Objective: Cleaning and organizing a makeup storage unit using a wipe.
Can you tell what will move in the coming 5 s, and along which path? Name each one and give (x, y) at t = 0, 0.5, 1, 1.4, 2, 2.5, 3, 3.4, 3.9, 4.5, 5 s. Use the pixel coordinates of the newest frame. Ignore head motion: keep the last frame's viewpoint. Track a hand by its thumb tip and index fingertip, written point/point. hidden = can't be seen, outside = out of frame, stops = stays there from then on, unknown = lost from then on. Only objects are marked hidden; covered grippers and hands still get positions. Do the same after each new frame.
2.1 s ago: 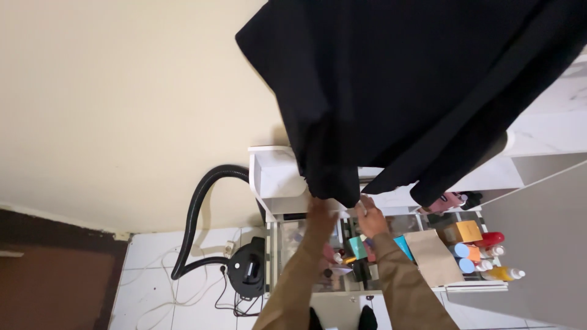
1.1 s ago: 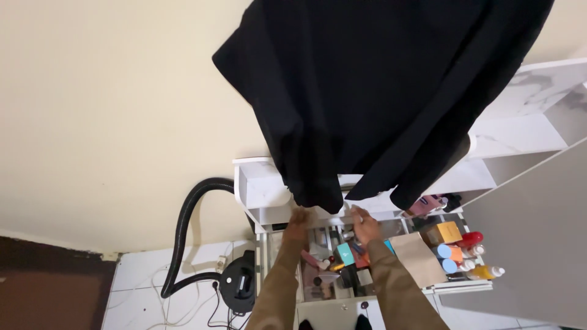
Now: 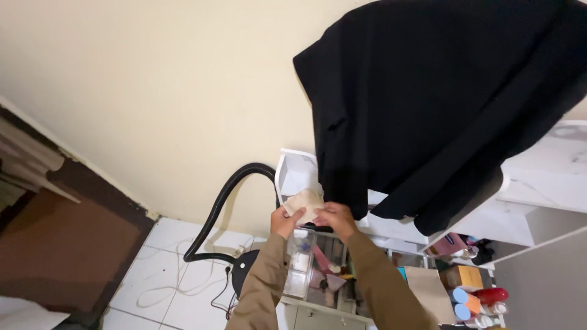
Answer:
beige wipe: (304, 205) (296, 201) (300, 202) (307, 200) (289, 173) (288, 174) (290, 176) (304, 175) (301, 180) (290, 159) (293, 171)
left hand: (304, 210)/(301, 203) (291, 206)/(291, 193) (293, 204)/(298, 185) (290, 198)/(293, 181) (280, 169)/(280, 168) (278, 169)/(277, 167) (280, 171)/(280, 170) (283, 172)/(282, 171) (283, 170)/(283, 163) stops
right hand: (315, 213)/(315, 213) (303, 202)/(301, 201) (315, 208)/(312, 202) (309, 204)/(308, 199) (274, 206)/(285, 177) (268, 211)/(288, 174) (270, 213)/(286, 175) (289, 202)/(301, 171) (298, 188)/(300, 175) (289, 155)/(285, 159) (296, 165)/(293, 168)

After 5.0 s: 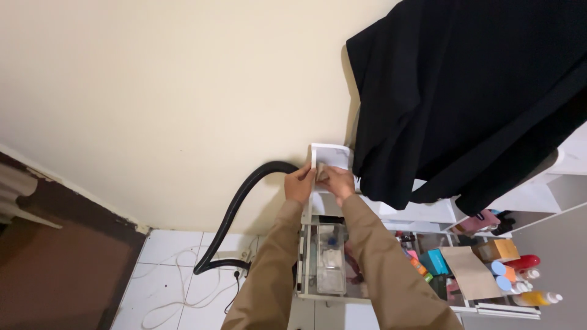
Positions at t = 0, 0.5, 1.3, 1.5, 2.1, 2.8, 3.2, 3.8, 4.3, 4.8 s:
beige wipe: (322, 171) (331, 153) (327, 157) (329, 180) (324, 203) (318, 225) (272, 241) (201, 283) (154, 313) outside
left hand: (315, 169)/(311, 162) (322, 169)/(319, 163) (324, 169)/(322, 161) (323, 170)/(320, 161) (325, 178)/(321, 169) (291, 236)/(291, 235) (267, 236)/(264, 242) (194, 284)/(186, 284) outside outside
right hand: (325, 165)/(321, 168) (354, 137)/(338, 141) (322, 155)/(326, 163) (329, 178)/(329, 183) (314, 212)/(318, 200) (312, 224)/(315, 222) (276, 234)/(274, 236) (210, 275)/(207, 269) (166, 292)/(157, 290) outside/(132, 324)

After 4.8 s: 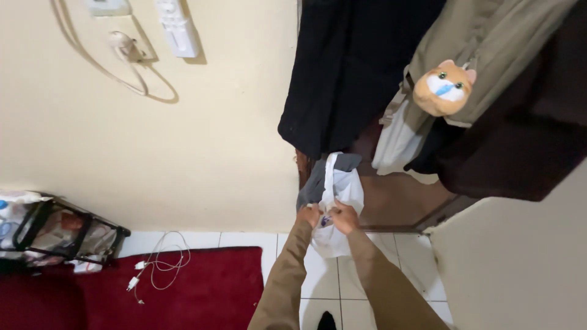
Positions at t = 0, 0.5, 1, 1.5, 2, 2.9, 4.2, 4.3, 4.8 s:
left hand: (319, 202)/(323, 212) (345, 192)/(350, 194) (513, 228)/(512, 227) outside outside outside unknown
right hand: (332, 208)/(335, 198) (362, 205)/(358, 201) (532, 232)/(524, 223) outside outside unknown

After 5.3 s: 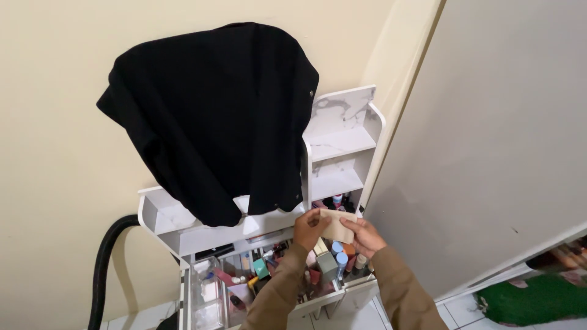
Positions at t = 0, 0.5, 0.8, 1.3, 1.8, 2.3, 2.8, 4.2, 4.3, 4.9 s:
beige wipe: (338, 225) (366, 144) (345, 155) (343, 161) (335, 158) (344, 159) (357, 157) (376, 133) (376, 139) (363, 139)
left hand: (329, 219)/(326, 211) (323, 202)/(311, 194) (314, 187)/(296, 182) (315, 194)/(307, 186) (315, 194)/(291, 177) (311, 195)/(299, 178) stops
right hand: (343, 218)/(336, 217) (371, 158)/(368, 138) (328, 178)/(341, 151) (326, 191)/(339, 155) (319, 192)/(329, 156) (341, 186)/(339, 156) (361, 174)/(351, 151) (380, 159)/(376, 142) (381, 163)/(378, 145) (372, 146)/(368, 129)

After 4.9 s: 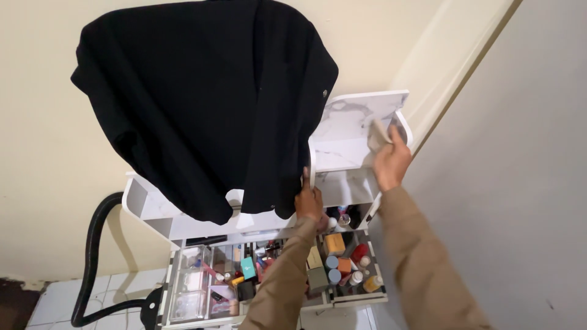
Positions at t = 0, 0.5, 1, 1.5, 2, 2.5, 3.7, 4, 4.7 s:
beige wipe: (379, 136) (364, 111) (356, 128) (350, 127) (348, 125) (315, 136) (306, 162) (309, 162) (307, 156)
left hand: (315, 187)/(304, 166) (315, 185)/(304, 164) (317, 186)/(308, 165) (315, 186)/(305, 165) (325, 178)/(299, 155) (302, 176)/(300, 160) (304, 165)/(297, 157) (318, 175)/(309, 158) (303, 166)/(316, 161)
right hand: (387, 145)/(386, 125) (333, 111)/(373, 104) (336, 108)/(363, 113) (329, 111)/(353, 118) (310, 136)/(345, 119) (282, 155)/(309, 128) (312, 160)/(322, 145) (313, 147)/(318, 146) (354, 145)/(339, 153)

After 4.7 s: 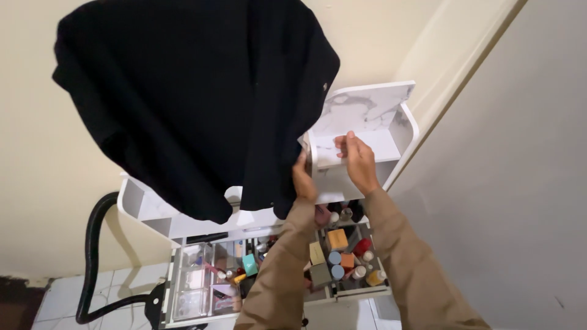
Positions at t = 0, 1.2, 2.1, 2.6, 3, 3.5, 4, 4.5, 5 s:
beige wipe: (304, 145) hidden hidden hidden hidden (304, 167) (303, 177) (342, 160) (429, 134)
left hand: (300, 155)/(313, 150) (307, 194)/(316, 189) (312, 191)/(320, 185) (312, 197)/(310, 181) (313, 196)/(309, 184) (322, 190)/(305, 160) (311, 191)/(311, 185) (342, 172)/(341, 152) (311, 161)/(301, 146)
right hand: (352, 133)/(336, 141) (334, 145)/(327, 149) (327, 144)/(325, 142) (325, 144)/(323, 143) (323, 144)/(321, 143) (324, 147)/(323, 143) (325, 151)/(324, 145) (360, 156)/(351, 147) (428, 148)/(430, 138)

